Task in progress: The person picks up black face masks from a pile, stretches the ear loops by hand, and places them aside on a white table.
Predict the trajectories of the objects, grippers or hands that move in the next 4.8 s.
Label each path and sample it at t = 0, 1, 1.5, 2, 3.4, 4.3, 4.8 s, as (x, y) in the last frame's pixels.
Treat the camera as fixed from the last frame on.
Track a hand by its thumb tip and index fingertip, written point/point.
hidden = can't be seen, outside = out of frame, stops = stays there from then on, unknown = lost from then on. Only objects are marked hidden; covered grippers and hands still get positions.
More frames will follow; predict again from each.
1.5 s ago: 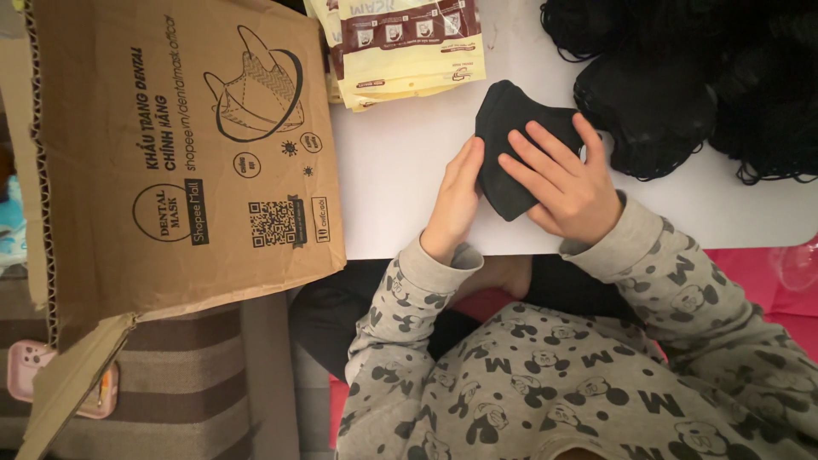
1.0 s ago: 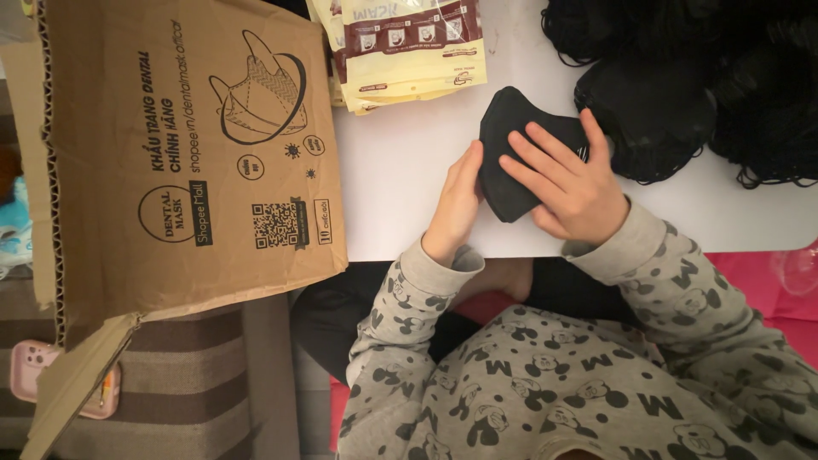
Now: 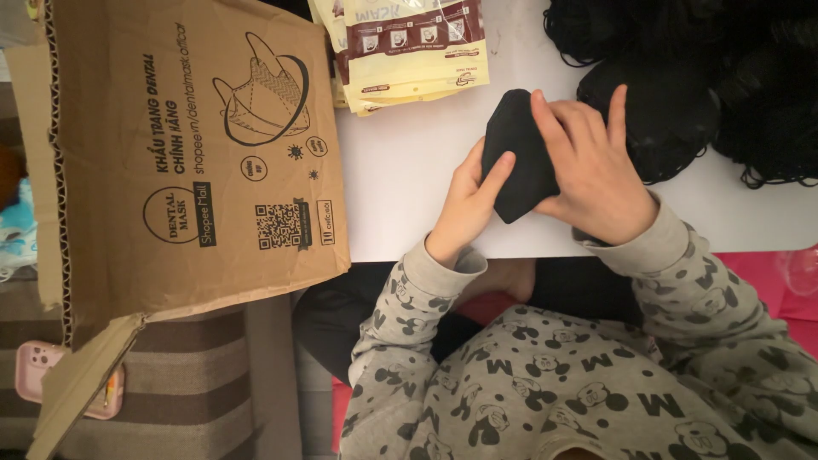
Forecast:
stack of black face masks: (521, 155) (525, 148) (526, 150) (509, 143) (528, 163) (523, 149) (523, 150)
black face mask: (654, 112) (633, 110) (649, 130) (531, 149) hidden hidden hidden
black face mask: hidden hidden hidden (649, 110) (649, 110) (649, 110) (632, 107)
left hand: (508, 155)/(517, 132) (496, 149)/(504, 125) (497, 149)/(506, 126) (487, 145)/(497, 123) (506, 158)/(519, 137) (490, 148)/(498, 126) (490, 148)/(498, 125)
right hand: (528, 196)/(537, 96) (640, 102)/(641, 86) (649, 133)/(651, 139) (524, 181)/(521, 184) (529, 213)/(543, 117) (595, 129)/(624, 85) (622, 107)/(626, 89)

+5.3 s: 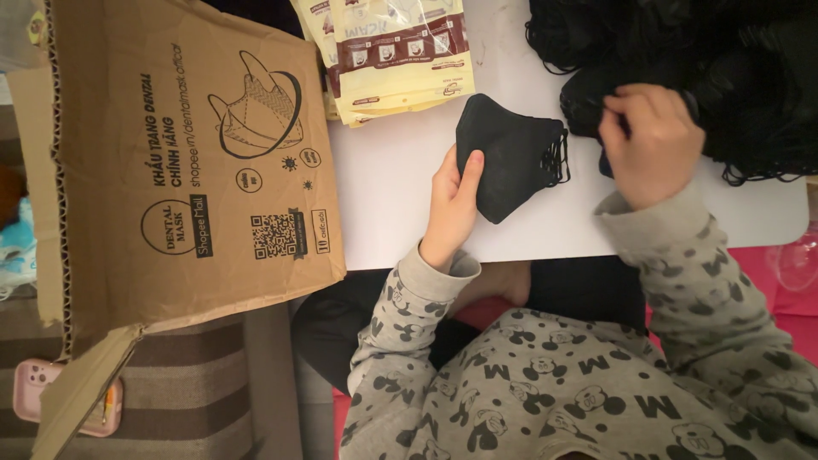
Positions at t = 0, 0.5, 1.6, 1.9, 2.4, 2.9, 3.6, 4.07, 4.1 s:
black face mask: (611, 112) (513, 155) hidden hidden hidden hidden hidden hidden hidden
left hand: (477, 153)/(486, 134) (474, 156)/(481, 131) (488, 159)/(495, 137) (495, 163)/(502, 139) (483, 157)/(486, 132) stops
right hand: (613, 103)/(612, 103) (511, 193)/(515, 195) (509, 229)/(530, 122) (504, 206)/(517, 114) (541, 214)/(558, 99) (600, 121)/(608, 95) (612, 115)/(623, 101) (619, 107)/(632, 107) (619, 107)/(633, 106)

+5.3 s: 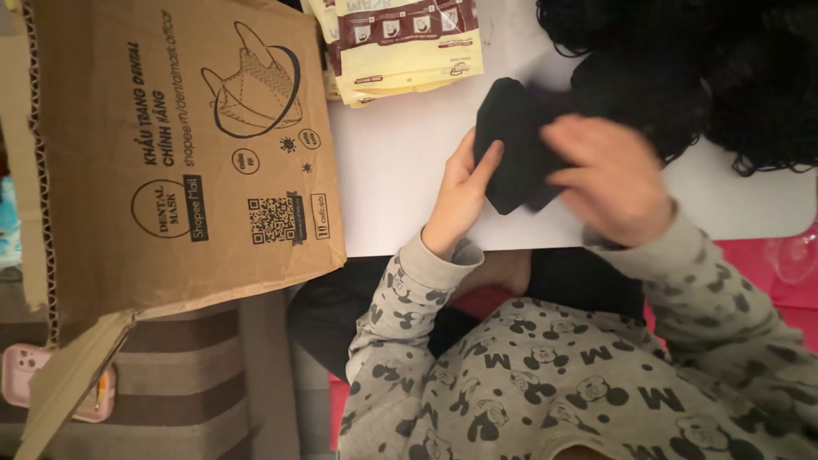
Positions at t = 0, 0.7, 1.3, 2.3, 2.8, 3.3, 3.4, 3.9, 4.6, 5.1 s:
stack of black face masks: (511, 144) (515, 139) (514, 138) (513, 149) (514, 132) (521, 131) (520, 132) (518, 142) stops
black face mask: (543, 143) (516, 136) (511, 140) hidden hidden hidden hidden hidden hidden hidden
black face mask: (642, 97) (642, 97) (642, 97) (642, 97) (642, 97) (642, 97) (642, 97) (625, 94) stops
left hand: (498, 145)/(503, 121) (488, 142)/(490, 111) (475, 136)/(488, 108) (508, 149)/(507, 120) (496, 142)/(491, 119) (502, 148)/(495, 120) stops
right hand: (566, 180)/(557, 175) (544, 177)/(535, 180) (534, 181)/(527, 180) (507, 194)/(534, 97) (618, 108)/(646, 75) (613, 111)/(634, 86) (617, 109)/(631, 88) (635, 98)/(637, 101) (634, 99)/(638, 97) (597, 104)/(631, 81)

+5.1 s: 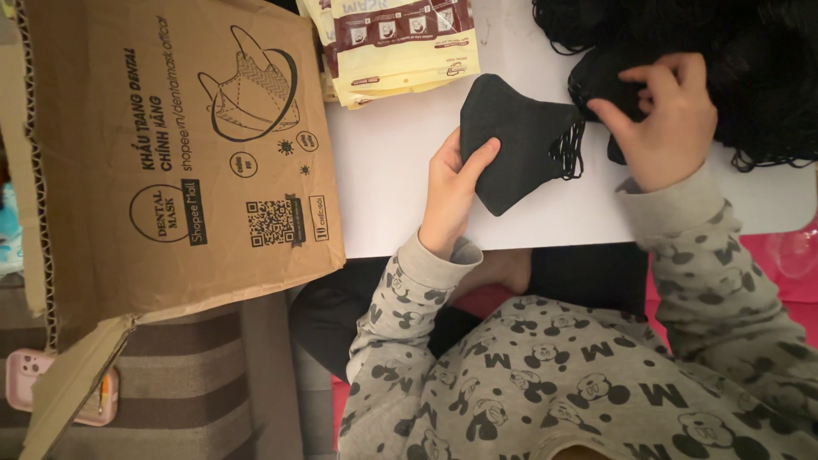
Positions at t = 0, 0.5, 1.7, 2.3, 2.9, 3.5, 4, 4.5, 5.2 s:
black face mask: (621, 95) (620, 94) (513, 140) hidden hidden hidden hidden hidden hidden
black face mask: hidden hidden (625, 97) (625, 97) (625, 97) (625, 97) (620, 95) (628, 98) (529, 138)
left hand: (494, 142)/(495, 121) (495, 142)/(494, 121) (458, 131)/(481, 109) (496, 144)/(496, 125) (488, 141)/(490, 123) (489, 141)/(491, 124) (491, 142)/(492, 123) (490, 142)/(492, 123) (472, 136)/(489, 119)
right hand: (593, 101)/(627, 77) (632, 97)/(636, 96) (504, 196)/(504, 194) (508, 168)/(522, 98) (605, 102)/(628, 72) (599, 104)/(621, 79) (625, 95)/(629, 92) (637, 91)/(645, 88) (519, 183)/(517, 184)

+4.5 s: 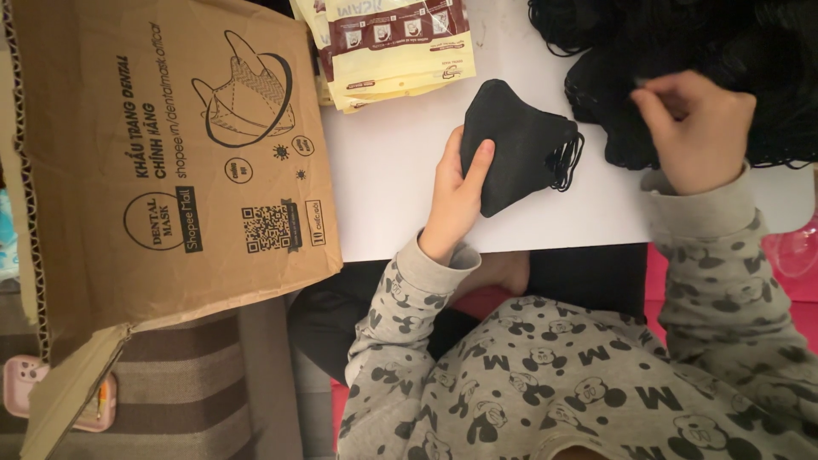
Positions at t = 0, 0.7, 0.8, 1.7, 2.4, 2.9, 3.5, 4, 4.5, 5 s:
black face mask: (624, 100) (523, 142) (524, 145) hidden hidden hidden hidden hidden hidden hidden
black face mask: hidden (626, 104) (626, 104) (626, 104) (626, 104) (626, 104) (621, 106) (523, 149) (517, 157) hidden
left hand: (487, 143)/(489, 124) (469, 137)/(485, 119) (466, 135)/(489, 119) (496, 147)/(499, 132) (503, 151)/(501, 137) (487, 144)/(486, 132) (489, 146)/(490, 132) (484, 141)/(487, 121) (468, 138)/(495, 124) (487, 146)/(491, 123)
right hand: (634, 91)/(643, 87) (516, 184)/(514, 185) (514, 188)/(515, 185) (497, 196)/(535, 97) (535, 170)/(518, 111) (598, 114)/(628, 68) (652, 98)/(651, 98) (524, 189)/(517, 187) (528, 195)/(523, 198) (502, 225)/(528, 129)

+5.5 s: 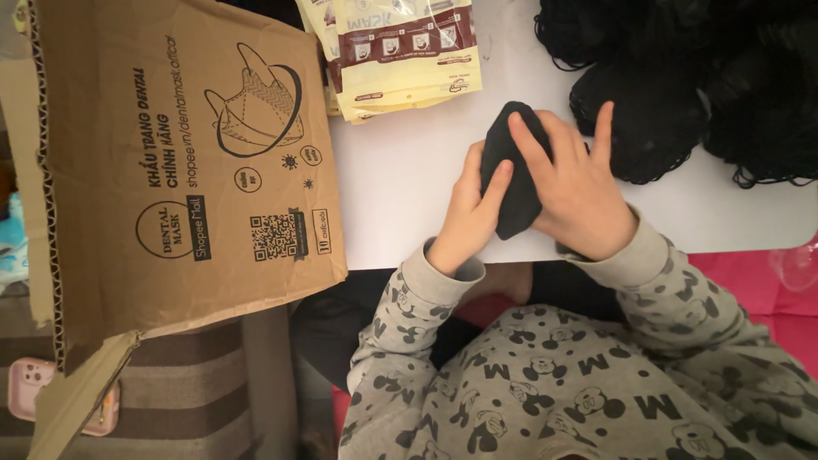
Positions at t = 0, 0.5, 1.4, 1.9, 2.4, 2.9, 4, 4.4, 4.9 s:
stack of black face masks: (516, 170) (514, 167) (528, 162) (528, 162) (525, 161) (524, 158) (520, 162) (518, 155) (507, 152)
black face mask: (642, 116) (642, 116) (642, 116) (637, 108) (645, 115) (685, 177) (523, 166) hidden hidden
left hand: (505, 163)/(506, 141) (503, 164)/(503, 141) (497, 159)/(493, 143) (496, 159)/(492, 143) (494, 157)/(490, 142) (493, 156)/(489, 140) (468, 155)/(497, 134) (494, 160)/(486, 135) (478, 154)/(468, 129)
right hand: (504, 204)/(510, 116) (501, 193)/(500, 116) (604, 123)/(625, 98) (627, 121)/(623, 128) (630, 150)/(626, 151) (734, 139)/(747, 143) (535, 140)/(561, 148) (578, 124)/(586, 133) (599, 124)/(628, 89)

